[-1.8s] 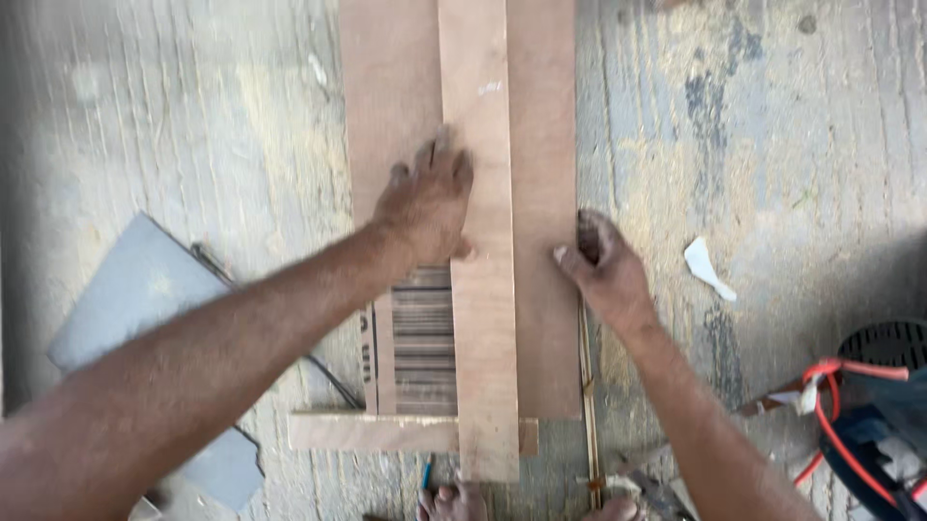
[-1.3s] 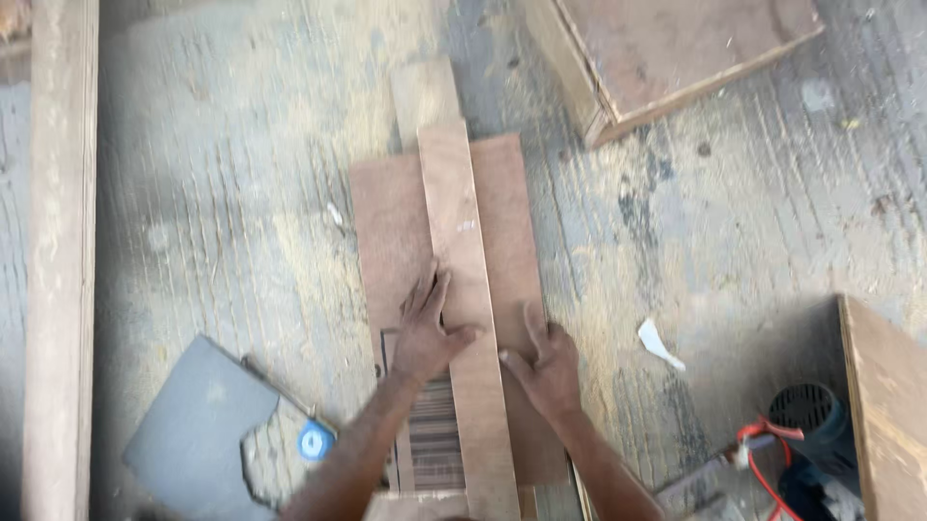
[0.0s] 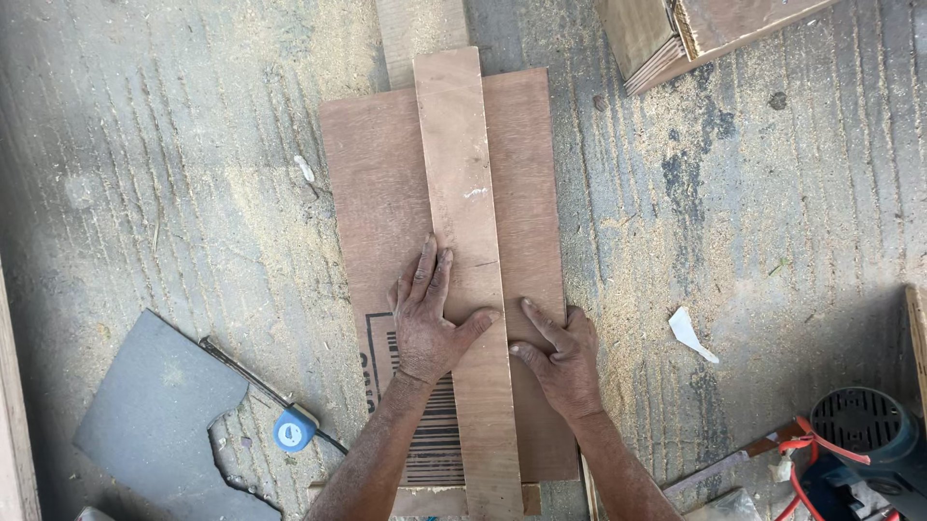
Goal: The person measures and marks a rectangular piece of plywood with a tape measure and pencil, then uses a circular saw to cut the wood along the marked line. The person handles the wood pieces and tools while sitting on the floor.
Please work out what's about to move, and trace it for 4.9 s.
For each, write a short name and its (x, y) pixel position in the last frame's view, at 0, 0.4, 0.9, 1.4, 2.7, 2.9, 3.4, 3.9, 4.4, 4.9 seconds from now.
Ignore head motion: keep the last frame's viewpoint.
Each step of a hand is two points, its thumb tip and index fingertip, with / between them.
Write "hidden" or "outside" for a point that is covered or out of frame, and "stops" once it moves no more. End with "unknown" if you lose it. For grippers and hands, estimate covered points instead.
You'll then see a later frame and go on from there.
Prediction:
blue circular saw with plywood base: (869, 449) (869, 449) (869, 449) (869, 449) outside outside outside outside outside (614, 505)
plywood sheet with printed barcode: (446, 275) (449, 259) (457, 254) (440, 274) stops
left hand: (499, 320)/(445, 252) (491, 312)/(439, 252) (465, 288)/(442, 247) (452, 273)/(420, 229) (457, 271)/(433, 229) (467, 271)/(441, 231) (484, 274)/(460, 233) stops
right hand: (510, 355)/(522, 305) (507, 354)/(521, 303) (519, 335)/(530, 310) (740, 507)/(723, 471) outside outside outside outside outside outside

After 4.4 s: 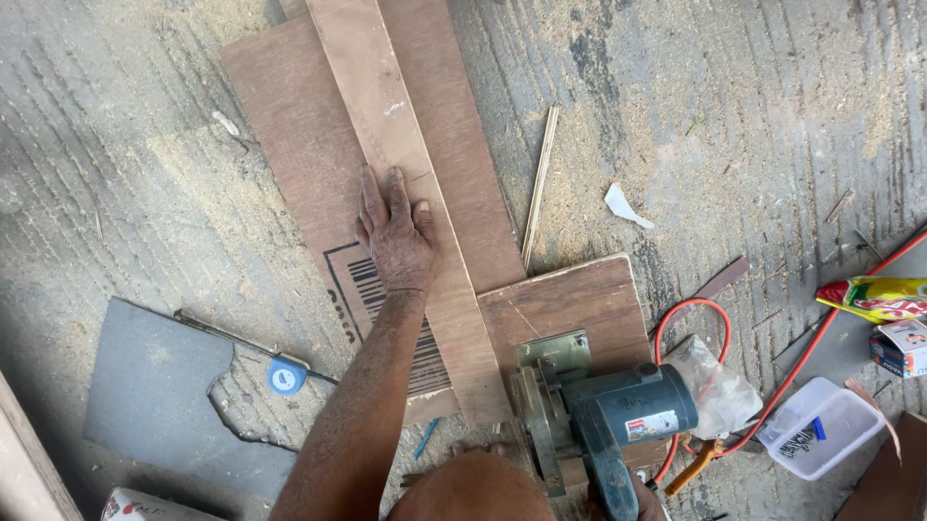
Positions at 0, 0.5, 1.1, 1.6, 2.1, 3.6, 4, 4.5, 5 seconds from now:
blue circular saw with plywood base: (597, 402) (593, 381) (579, 333) (571, 289) (552, 232) (531, 144) (526, 133) (516, 92) (509, 71)
left hand: (425, 198)/(395, 165) (427, 199)/(396, 166) (433, 204)/(401, 173) (433, 203)/(403, 172) (435, 203)/(406, 174) (438, 203)/(410, 171) stops
right hand: (595, 476)/(596, 455) (589, 449)/(589, 425) (584, 425)/(584, 395) (569, 382)/(576, 364) (556, 321)/(567, 302) (535, 222)/(548, 199) (533, 207)/(546, 187) (526, 166)/(533, 144) (519, 143)/(525, 118)

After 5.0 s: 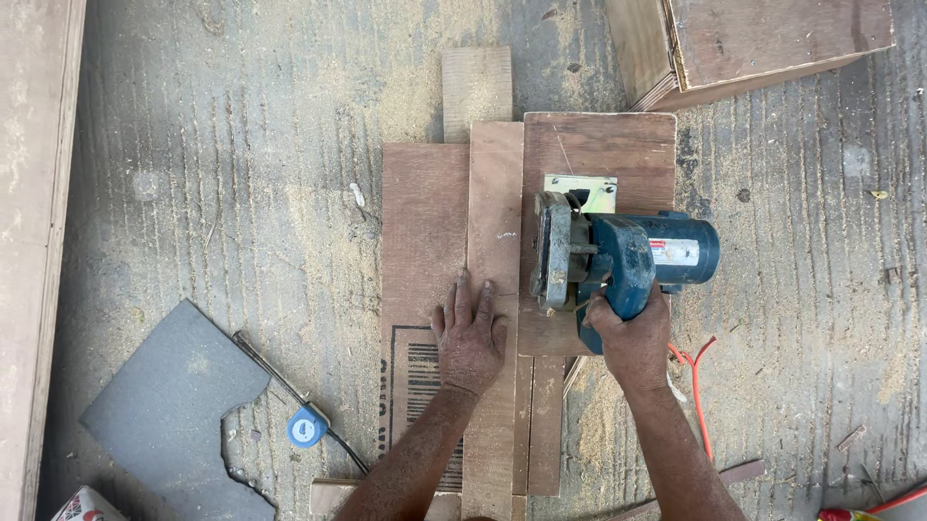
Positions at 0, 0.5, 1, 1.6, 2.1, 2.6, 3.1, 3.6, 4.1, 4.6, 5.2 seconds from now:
blue circular saw with plywood base: (608, 246) (612, 235) (614, 215) (615, 197) (618, 186) (619, 174) (621, 163) (621, 159) (759, 295) (808, 378) (809, 389)
left hand: (503, 318)/(487, 281) (504, 318)/(487, 282) (507, 316)/(489, 279) (511, 315)/(493, 280) (512, 316)/(495, 280) (513, 317)/(496, 281) (514, 318)/(497, 281) (511, 317)/(494, 279) (507, 307)/(491, 272) (497, 303)/(481, 265) (481, 311)/(470, 265)
right hand: (596, 300)/(606, 281) (596, 286)/(609, 271) (601, 259)/(612, 243) (609, 237)/(618, 222) (610, 222)/(620, 207) (614, 210)/(625, 195) (615, 202)/(627, 182) (614, 197)/(622, 174) (811, 387)/(805, 363) (796, 415)/(789, 392) (609, 450)/(625, 428)

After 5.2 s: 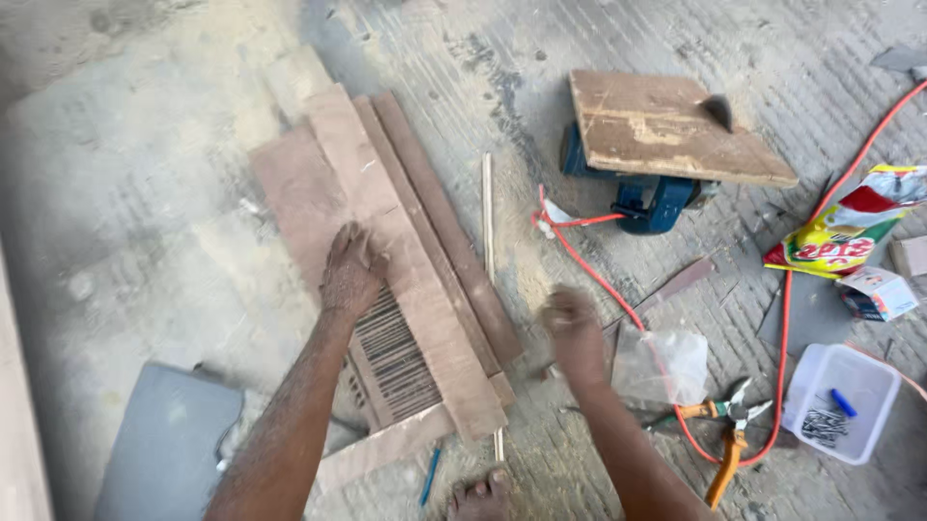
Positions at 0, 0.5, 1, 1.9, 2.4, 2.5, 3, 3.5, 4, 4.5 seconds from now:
narrow reddish plywood strip: (446, 226) (455, 225) (518, 319) outside outside outside outside outside outside outside
left hand: (385, 248)/(361, 219) (348, 310)/(329, 289) (444, 269)/(440, 253) outside outside outside outside/(882, 517) (815, 491)/(805, 468) (783, 467)/(775, 449) (851, 518)/(837, 496)
right hand: (549, 302)/(554, 279) (511, 327)/(513, 328) (622, 482)/(624, 473) outside outside outside outside outside outside outside

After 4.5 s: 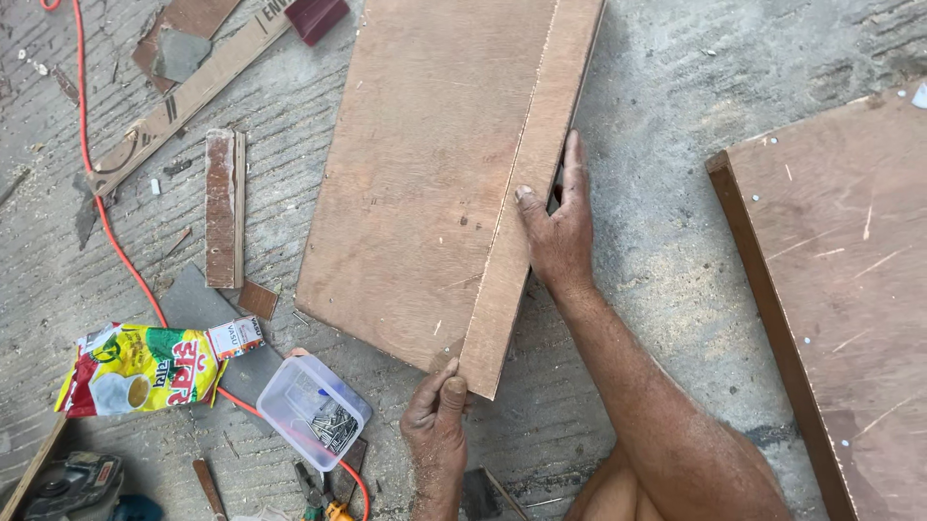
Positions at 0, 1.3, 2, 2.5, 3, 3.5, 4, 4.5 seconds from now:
narrow reddish plywood strip: (533, 174) (539, 152) (550, 149) (540, 158) (525, 158) (519, 159) (525, 147) (537, 159)
left hand: (460, 380)/(457, 364) (460, 366)/(460, 355) (469, 368)/(468, 356) (461, 373)/(458, 361) (441, 376)/(435, 365) (435, 375)/(431, 364) (446, 375)/(443, 362) (463, 371)/(460, 358)

